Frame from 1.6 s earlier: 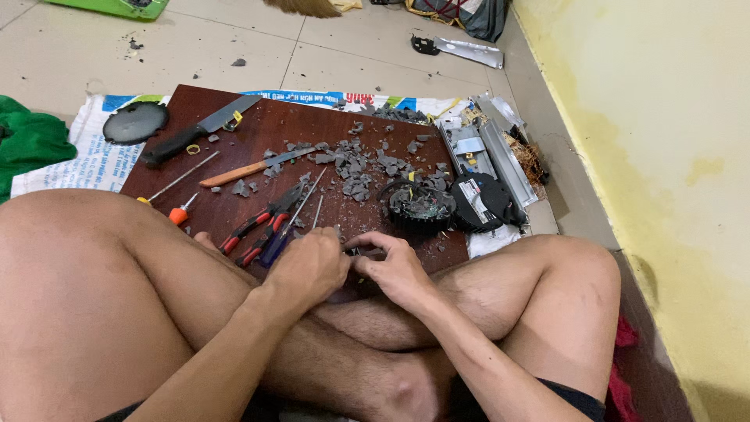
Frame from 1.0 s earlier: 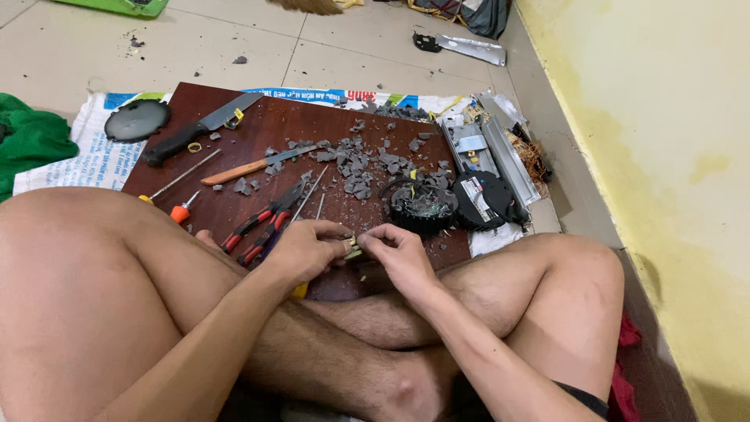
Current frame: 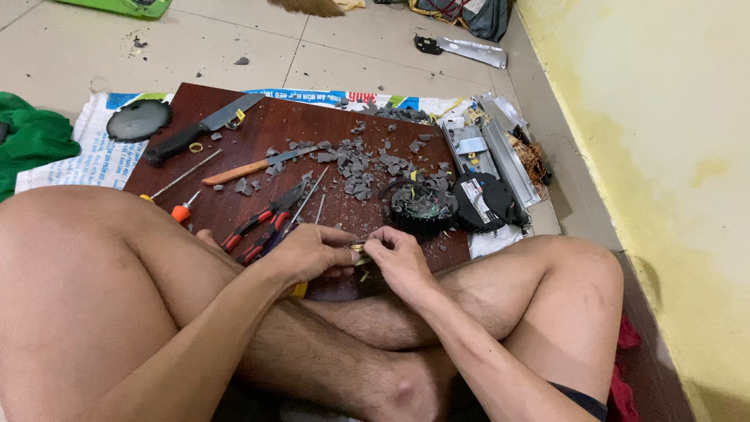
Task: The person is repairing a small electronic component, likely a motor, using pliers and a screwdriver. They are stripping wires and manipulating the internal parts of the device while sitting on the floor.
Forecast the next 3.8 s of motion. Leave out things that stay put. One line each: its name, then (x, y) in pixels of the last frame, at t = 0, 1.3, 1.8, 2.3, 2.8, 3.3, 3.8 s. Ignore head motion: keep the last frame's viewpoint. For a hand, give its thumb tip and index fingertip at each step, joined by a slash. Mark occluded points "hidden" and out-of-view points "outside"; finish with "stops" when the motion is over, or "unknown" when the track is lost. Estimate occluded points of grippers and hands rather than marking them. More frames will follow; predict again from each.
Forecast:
small yellow-taped wire coil: (360, 252) (364, 238) (364, 236) (379, 226) (396, 206) (391, 211) (381, 213)
red and black pliers: (266, 222) (266, 222) (266, 222) (281, 206) (342, 222) (347, 221) (341, 220)
left hand: (363, 260)/(359, 241) (353, 234)/(348, 231) (356, 252)/(359, 239) (287, 220)/(256, 209) (312, 244)/(314, 224) (328, 251)/(333, 223) (334, 242)/(329, 215)
right hand: (367, 243)/(364, 247) (367, 235)/(361, 223) (370, 232)/(368, 229) (385, 224)/(380, 216) (402, 212)/(402, 207) (393, 218)/(394, 210) (385, 223)/(391, 211)

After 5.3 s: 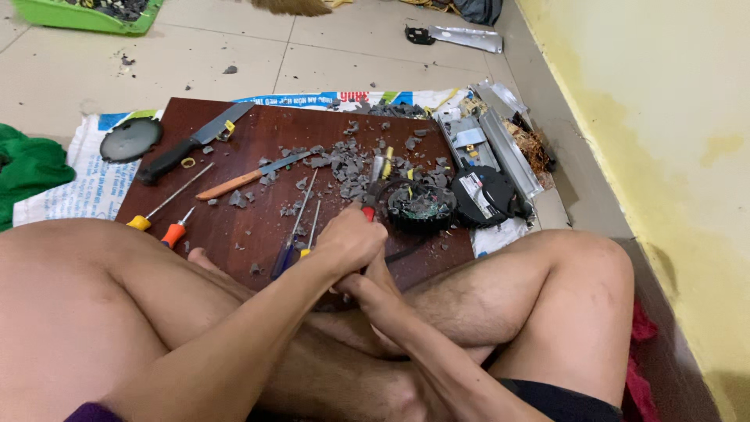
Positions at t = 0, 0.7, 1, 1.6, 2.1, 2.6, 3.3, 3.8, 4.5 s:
small yellow-taped wire coil: (386, 165) (378, 171) (389, 178) (388, 211) (385, 217) (389, 216) (398, 220) (382, 238) (398, 225)
red and black pliers: (368, 209) (360, 209) (367, 214) (345, 221) (345, 222) (350, 227) (350, 226) (343, 224) (350, 239)
left hand: (378, 231)/(367, 216) (363, 238)/(360, 223) (371, 237)/(362, 218) (331, 245)/(337, 220) (333, 248)/(342, 218) (344, 254)/(347, 223) (346, 244)/(342, 226) (335, 223)/(330, 232) (334, 258)/(333, 239)
right hand: (340, 287)/(347, 241) (314, 260)/(326, 242) (317, 284)/(314, 267) (401, 205)/(384, 211) (403, 214)/(388, 219) (406, 214)/(395, 224) (411, 210)/(396, 221) (401, 211)/(392, 222) (409, 216)/(396, 228)

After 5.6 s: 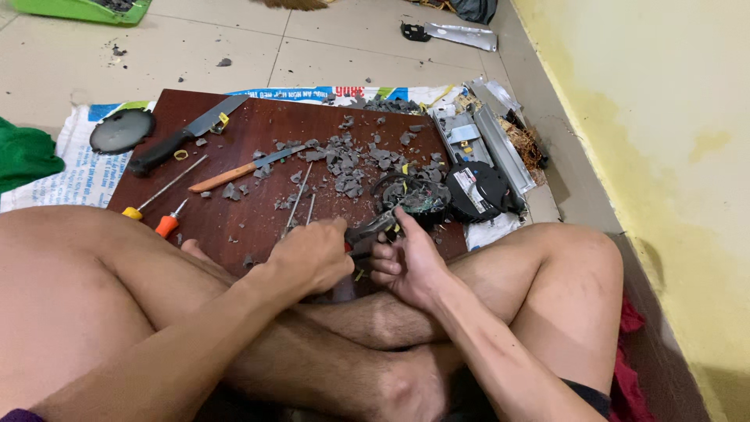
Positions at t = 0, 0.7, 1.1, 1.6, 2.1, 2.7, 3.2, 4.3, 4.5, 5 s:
small yellow-taped wire coil: (393, 225) (405, 214) (384, 210) (382, 218) (387, 217) (375, 212) (367, 209) (363, 216) (364, 214) (385, 214)
red and black pliers: (347, 240) (346, 248) (344, 226) (346, 235) (357, 238) (301, 215) (313, 214) (319, 214) stops
left hand: (341, 257)/(338, 242) (377, 246)/(364, 269) (350, 240)/(330, 238) (343, 246)/(327, 246) (367, 242)/(350, 244) (294, 227)/(290, 214) (316, 234)/(301, 212) (319, 241)/(318, 209) (315, 237)/(315, 211) (306, 237)/(314, 209)
right hand: (396, 205)/(384, 237) (417, 203)/(405, 230) (378, 223)/(373, 228) (391, 198)/(367, 226) (394, 201)/(376, 219) (393, 216)/(392, 222) (366, 210)/(369, 206) (374, 212)/(369, 211) (374, 209)/(369, 211) (392, 210)/(387, 215)

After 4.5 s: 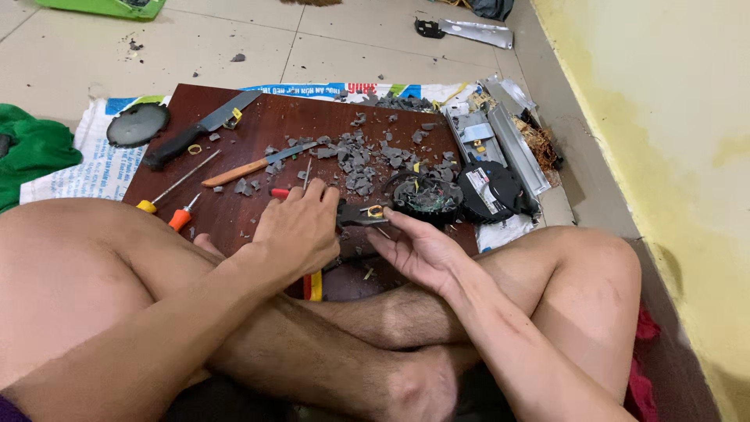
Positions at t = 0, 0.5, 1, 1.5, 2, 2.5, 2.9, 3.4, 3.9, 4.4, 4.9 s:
small yellow-taped wire coil: (376, 212) (396, 212) (388, 225) (363, 240) (361, 243) (362, 253) (359, 245) (363, 244) (374, 234) (367, 236) (368, 230)
red and black pliers: (332, 212) (331, 209) (253, 233) (262, 222) stops
left hand: (326, 234)/(326, 208) (317, 234)/(326, 205) (318, 221)/(302, 208) (362, 245)/(358, 242) (359, 251)/(356, 247) (362, 250)/(356, 255) (358, 250)/(354, 251) (348, 245)/(352, 243) (343, 237)/(346, 241) (354, 241)/(353, 239) (323, 228)/(324, 226)
right hand: (386, 207)/(381, 209) (404, 208)/(398, 213) (397, 221)/(387, 226) (369, 234)/(367, 231) (365, 238)/(361, 232) (362, 248)/(353, 248) (367, 226)/(360, 241) (363, 237)/(360, 247) (377, 227)/(371, 236) (374, 230)/(369, 238) (372, 232)/(372, 226)

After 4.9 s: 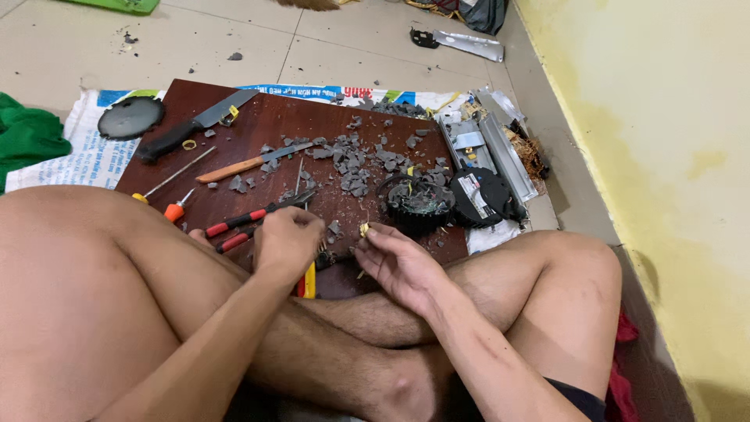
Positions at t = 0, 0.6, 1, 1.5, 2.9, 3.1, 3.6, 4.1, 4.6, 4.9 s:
wooden-handled knife: (254, 162) (254, 162) (262, 158) (280, 153) (349, 228) (348, 224) (344, 219) (348, 220) (329, 201) (342, 227)
left hand: (319, 226)/(319, 224) (282, 214)/(263, 213) (249, 173)/(242, 165) (285, 168)/(278, 178) (356, 232)/(368, 224) (353, 223)/(363, 218) (353, 218)/(362, 212) (350, 218)/(358, 213) (329, 199)/(333, 194) (355, 221)/(359, 220)
right hand: (368, 232)/(368, 226) (370, 219)/(369, 229) (378, 225)/(382, 236) (365, 243)/(362, 234) (366, 237)/(365, 230) (367, 236)/(365, 227) (364, 240)/(364, 225) (366, 235)/(368, 224) stops

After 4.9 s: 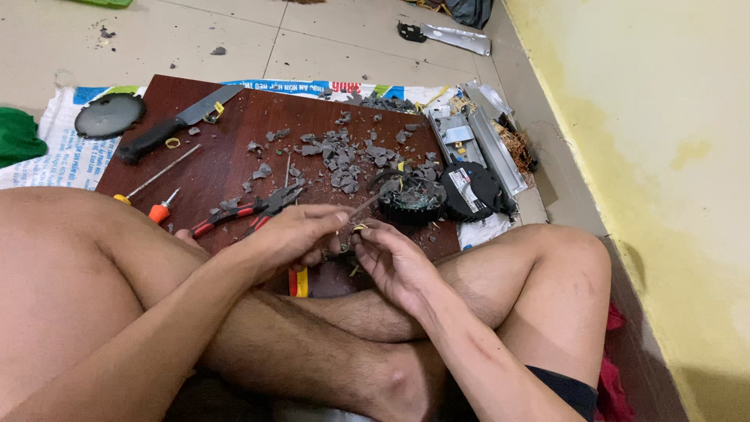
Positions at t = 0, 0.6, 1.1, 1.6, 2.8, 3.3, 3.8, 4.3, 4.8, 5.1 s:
small yellow-taped wire coil: (359, 230) (360, 233) (363, 231) (362, 229) (370, 223) (388, 218) (421, 206) (494, 170) (551, 142) hidden
wooden-handled knife: (335, 225) (348, 228) (334, 223) (324, 208) (288, 190) (204, 169) (209, 157) (329, 167) (314, 232) (323, 231)
left hand: (348, 218)/(352, 217) (350, 227)/(358, 225) (343, 218)/(350, 214) (333, 201)/(338, 202) (310, 196)/(313, 198) (229, 163)/(226, 158) (232, 155)/(232, 157) (357, 153)/(358, 155) (341, 222)/(340, 226) (349, 225)/(347, 227)
right hand: (360, 233)/(363, 220) (361, 234)/(359, 224) (366, 232)/(364, 222) (364, 232)/(364, 218) (369, 225)/(369, 216) (394, 215)/(396, 211) (431, 204)/(429, 200) (376, 213)/(370, 231) (565, 137)/(557, 133) (432, 205)/(433, 193)

